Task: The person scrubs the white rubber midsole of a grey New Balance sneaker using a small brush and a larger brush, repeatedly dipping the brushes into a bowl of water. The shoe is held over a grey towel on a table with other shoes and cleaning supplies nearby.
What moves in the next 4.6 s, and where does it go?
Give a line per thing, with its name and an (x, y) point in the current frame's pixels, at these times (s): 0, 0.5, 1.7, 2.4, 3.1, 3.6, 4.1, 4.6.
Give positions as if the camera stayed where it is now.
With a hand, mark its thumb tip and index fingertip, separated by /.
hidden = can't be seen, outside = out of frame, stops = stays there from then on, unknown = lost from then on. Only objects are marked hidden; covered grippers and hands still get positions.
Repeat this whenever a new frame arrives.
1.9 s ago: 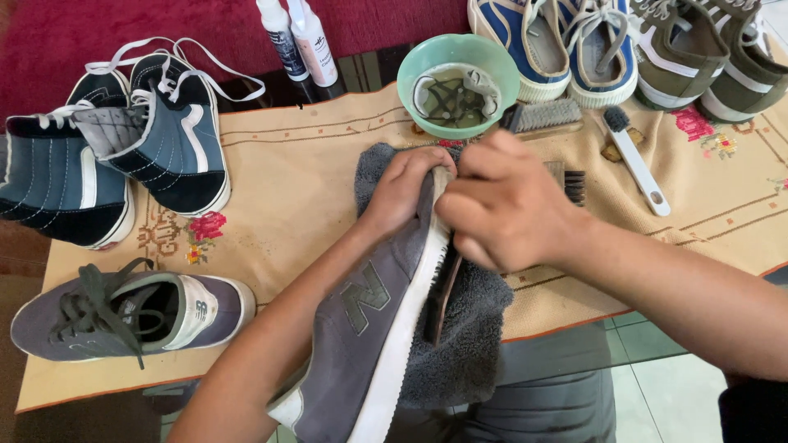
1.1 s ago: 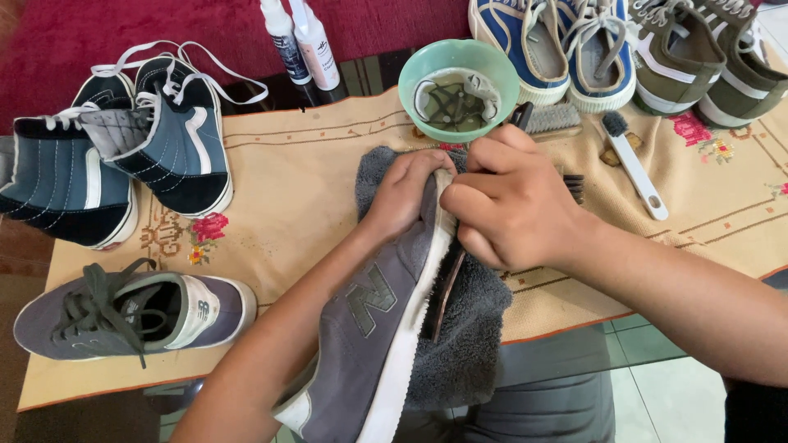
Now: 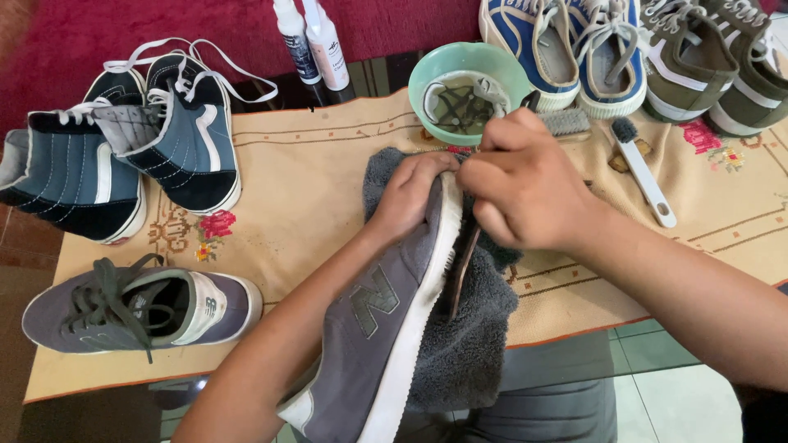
thin black long-handled brush: (483, 204) (479, 209) (480, 202) (482, 196) (493, 178) (477, 215) (487, 213) (488, 188)
left hand: (441, 156)/(458, 174) (444, 158)/(458, 177) (442, 155)/(462, 162) (442, 157)/(466, 170) (451, 158)/(469, 176) (444, 161)/(465, 179) (447, 157)/(466, 161) (453, 154)/(478, 160)
right hand: (480, 184)/(489, 191) (471, 191)/(487, 200) (480, 185)/(485, 195) (477, 177)/(486, 187) (489, 171)/(493, 170) (472, 191)/(468, 202) (473, 200)/(472, 208) (480, 165)/(475, 175)

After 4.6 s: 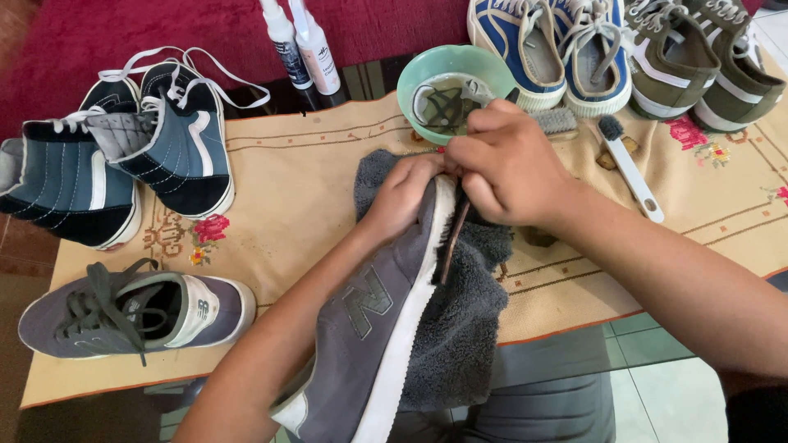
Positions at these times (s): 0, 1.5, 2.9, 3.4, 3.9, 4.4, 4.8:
thin black long-handled brush: (472, 187) (478, 154) (458, 218) (464, 210) (472, 179) (476, 167) (475, 168)
left hand: (441, 155)/(466, 160) (445, 166)/(456, 186) (448, 165)/(457, 191) (452, 174)/(451, 194) (451, 163)/(439, 190) (454, 167)/(445, 191) (454, 165)/(446, 190)
right hand: (463, 164)/(460, 174) (468, 139)/(474, 140) (447, 207)/(459, 211) (454, 193)/(464, 202) (463, 164)/(476, 169) (469, 151)/(482, 154) (465, 153)/(478, 155)

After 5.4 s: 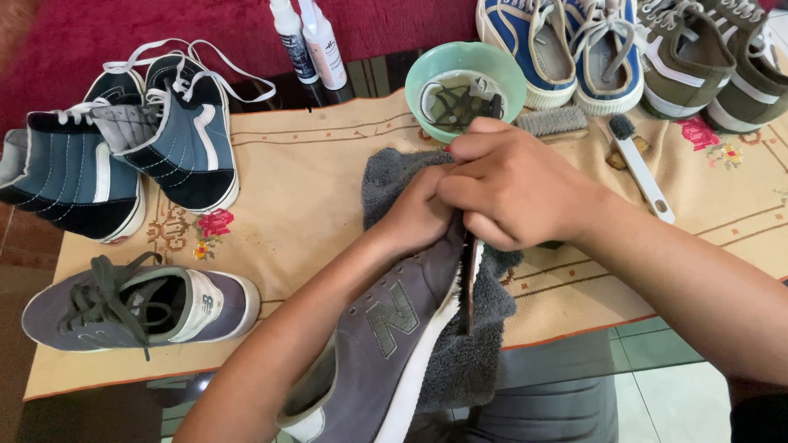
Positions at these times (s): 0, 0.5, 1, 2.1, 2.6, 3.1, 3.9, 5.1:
grey New Balance sneaker without laces: (387, 322) (385, 321) (385, 316) (371, 310) (357, 303) (368, 301) (385, 275) (393, 314)
thin black long-handled brush: (478, 215) (484, 176) (492, 170) (591, 143) (623, 162) (628, 169) stops
dark grey towel: (458, 298) (458, 298) (458, 298) (458, 298) (458, 298) (454, 281) (449, 301) (457, 284)
left hand: (463, 190)/(457, 202) (467, 165)/(456, 191) (461, 165)/(471, 192) (431, 151)/(449, 187) (394, 131)/(418, 167) (382, 131)/(404, 157) (338, 122)/(357, 141) (431, 151)/(448, 176)
right hand: (458, 201)/(473, 204) (477, 153)/(491, 156) (495, 155)/(494, 154) (577, 97)/(603, 110) (587, 126)/(605, 140) (470, 163)/(468, 162) (417, 262)/(415, 251) (501, 182)/(510, 169)

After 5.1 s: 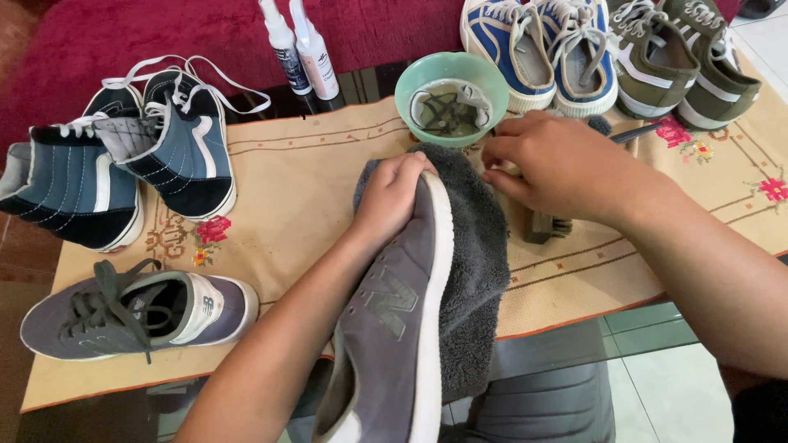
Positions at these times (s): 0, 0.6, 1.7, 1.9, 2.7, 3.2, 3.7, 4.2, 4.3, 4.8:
grey New Balance sneaker without laces: (389, 310) (385, 311) (358, 314) (362, 314) (368, 315) (371, 314) (371, 314) (366, 309) (363, 296) (312, 151)
wooden block brush with dark bristles: (545, 217) (545, 217) (545, 217) (535, 205) (465, 87) (453, 91) (455, 76) (458, 86) (462, 83) (466, 83)
left hand: (421, 153)/(438, 176) (416, 153)/(432, 179) (401, 151)/(429, 189) (410, 151)/(440, 191) (417, 252)/(426, 211) (426, 264)/(433, 211) (427, 262)/(433, 212) (424, 263)/(437, 186) (421, 258)/(434, 162) (359, 238)/outside
right hand: (487, 179)/(496, 167) (499, 199)/(466, 183) (523, 256)/(514, 169) (532, 250)/(501, 171) (455, 113)/(475, 52) (435, 123)/(457, 70) (441, 99)/(461, 47) (447, 109)/(475, 56) (451, 108)/(477, 64) (456, 114)/(501, 27)

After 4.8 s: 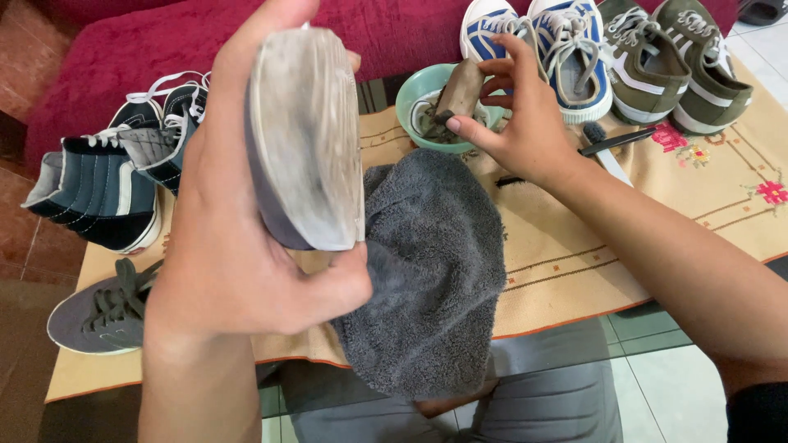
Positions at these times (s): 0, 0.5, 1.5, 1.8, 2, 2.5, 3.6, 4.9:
grey New Balance sneaker without laces: (305, 154) (376, 191) (377, 183) (358, 235) (351, 252) (347, 250) (346, 244) (351, 244)
wooden block brush with dark bristles: (457, 95) (477, 87) (520, 182) (519, 180) (499, 182) (482, 205) (472, 218) (486, 181)
left hand: (348, 231)/(301, 3) (422, 252)/(457, 147) (434, 227)/(436, 162) (451, 248)/(430, 187) (453, 246)/(425, 218) (430, 247)/(423, 220) (430, 240)/(430, 201) (428, 243)/(430, 203)
right hand: (452, 124)/(493, 42) (480, 109)/(521, 46) (544, 212)/(543, 148) (552, 193)/(537, 155) (527, 187)/(507, 158) (490, 222)/(477, 181) (456, 256)/(460, 199) (482, 186)/(481, 166)

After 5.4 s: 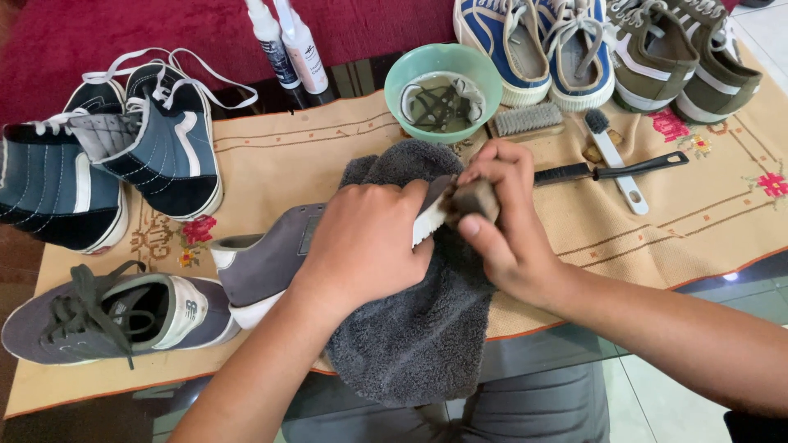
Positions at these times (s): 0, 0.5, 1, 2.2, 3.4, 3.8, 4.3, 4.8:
wooden block brush with dark bristles: (470, 203) (470, 225) (485, 174) (486, 174) (481, 172) (482, 166) (485, 170) (466, 216)
right hand: (463, 219)/(465, 179) (453, 274)/(448, 220) (479, 176)/(479, 154) (484, 178)/(478, 155) (475, 179)/(474, 151) (482, 170)/(475, 148) (494, 169)/(479, 148) (448, 253)/(447, 204)

